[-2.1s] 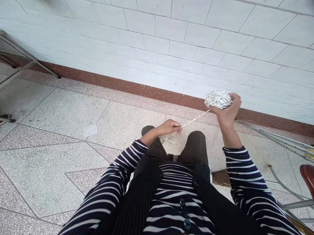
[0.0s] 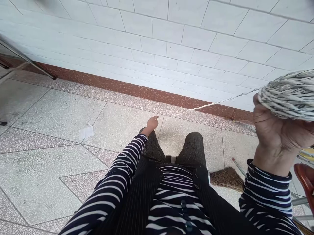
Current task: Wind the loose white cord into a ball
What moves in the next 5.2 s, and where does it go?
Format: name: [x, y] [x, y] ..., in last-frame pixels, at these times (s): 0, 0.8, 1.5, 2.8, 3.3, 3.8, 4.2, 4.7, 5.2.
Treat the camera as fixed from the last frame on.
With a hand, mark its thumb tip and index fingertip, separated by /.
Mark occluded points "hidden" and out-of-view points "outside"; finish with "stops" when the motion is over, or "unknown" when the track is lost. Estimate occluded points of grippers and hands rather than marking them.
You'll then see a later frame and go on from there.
large ball of white cord: hidden [221, 102] [205, 125] [218, 121] [203, 113] [191, 137] [200, 129] [201, 127] [224, 125]
left hand: [161, 121]/[162, 117] [182, 128]/[180, 133] [181, 127]/[180, 131] [188, 126]/[187, 130] [186, 128]/[185, 133] [184, 120]/[183, 122] [177, 124]/[177, 127] [173, 129]/[174, 131] [166, 132]/[171, 132]

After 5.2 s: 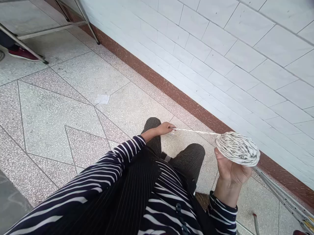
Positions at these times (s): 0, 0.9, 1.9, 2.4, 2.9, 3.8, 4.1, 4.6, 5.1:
large ball of white cord: [237, 149] [251, 146] [265, 129] [231, 117] [191, 135] [227, 134] [248, 130] [259, 121] [234, 132]
left hand: [172, 131]/[176, 132] [172, 110]/[176, 108] [178, 131]/[184, 127] [198, 140]/[194, 145] [191, 128]/[185, 129] [178, 138]/[176, 141] [179, 137]/[180, 140] [172, 146]/[173, 147] [171, 133]/[171, 137]
right hand: [241, 156]/[244, 139] [255, 155]/[261, 137] [257, 138]/[280, 119] [219, 126]/[242, 112] [193, 145]/[192, 133] [229, 143]/[228, 132] [249, 142]/[252, 127] [259, 128]/[264, 123] [235, 138]/[237, 129]

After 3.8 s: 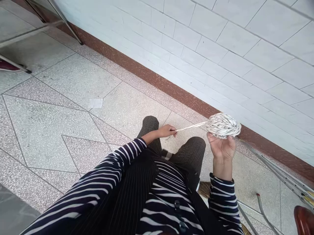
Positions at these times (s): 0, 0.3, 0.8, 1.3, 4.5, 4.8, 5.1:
large ball of white cord: [223, 125] [245, 118] [256, 108] [231, 122] hidden [185, 116] [185, 116]
small coil of white cord: hidden hidden hidden [165, 137] [156, 138] [158, 139] [162, 139]
left hand: [176, 133]/[175, 137] [177, 133]/[179, 136] [171, 142]/[172, 143] [169, 130]/[169, 134] [159, 133]/[159, 137] [161, 134]/[161, 138] [165, 134]/[165, 137]
right hand: [227, 134]/[225, 122] [247, 131]/[249, 115] [256, 114]/[261, 109] [233, 127]/[234, 118] unknown

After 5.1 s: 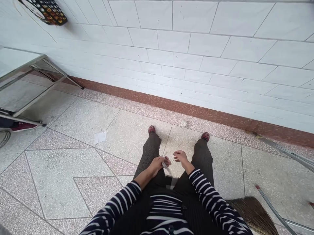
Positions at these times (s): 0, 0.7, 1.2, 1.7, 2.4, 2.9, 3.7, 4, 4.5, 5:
small coil of white cord: [164, 163] [173, 158] [176, 157] [179, 169] [181, 165] [188, 157] [191, 156] [192, 154] [184, 160] [180, 162]
left hand: [167, 156]/[168, 159] [175, 154]/[178, 151] [177, 155]/[181, 148] [174, 151]/[175, 153] [180, 159]/[183, 163] [180, 172]/[178, 177] [178, 179]/[175, 184] [177, 180]/[173, 185] [180, 159]/[180, 162] [181, 153]/[179, 158]
right hand: [173, 151]/[173, 151] [174, 166]/[174, 164] [174, 168]/[172, 165] [176, 174]/[174, 168] [178, 173]/[177, 170] [184, 161]/[185, 152] [188, 157]/[189, 151] [190, 153]/[189, 149] [187, 160]/[185, 156] [182, 171]/[178, 170]

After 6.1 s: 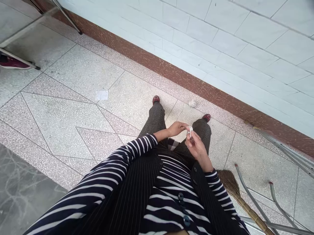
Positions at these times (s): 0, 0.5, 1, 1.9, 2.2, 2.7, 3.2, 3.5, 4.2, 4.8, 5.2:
small coil of white cord: [190, 131] [194, 126] [185, 138] [186, 134] [187, 134] [189, 126] [188, 131] [190, 125] [190, 128] [190, 128] [182, 135]
left hand: [189, 128]/[190, 131] [185, 139]/[185, 144] [187, 132]/[182, 134] [182, 135]/[178, 138] [185, 130]/[184, 132] [181, 133]/[179, 135] [182, 128]/[181, 130] [179, 136]/[175, 138] [182, 130]/[180, 133] [179, 136]/[175, 138] [179, 124]/[178, 127]
right hand: [191, 131]/[186, 131] [194, 125]/[191, 123] [185, 138]/[180, 138] [183, 146]/[183, 132] [187, 145]/[182, 132] [182, 138]/[184, 124] [187, 145]/[184, 127] [183, 137]/[187, 121] [185, 144]/[188, 122] [181, 141]/[184, 128] [177, 144]/[176, 132]

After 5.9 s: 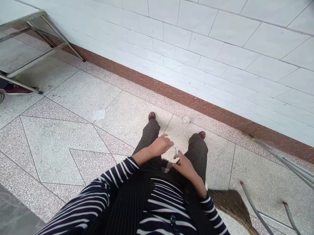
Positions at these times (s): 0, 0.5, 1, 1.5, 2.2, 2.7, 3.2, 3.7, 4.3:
small coil of white cord: [177, 153] [180, 148] [187, 137] [179, 149] [185, 144] [181, 151] [184, 148] [182, 149] [181, 150]
left hand: [172, 146]/[172, 148] [174, 140]/[176, 142] [175, 154]/[173, 156] [176, 143]/[176, 147] [176, 148]/[175, 149] [179, 145]/[179, 148] [180, 150]/[184, 146] stops
right hand: [173, 165]/[173, 157] [181, 164]/[175, 144] [176, 149]/[181, 135] [174, 162]/[172, 149] [178, 158]/[180, 149] [176, 161]/[175, 151] [181, 155]/[179, 148] [185, 148]/[180, 149] [184, 149]/[183, 149]

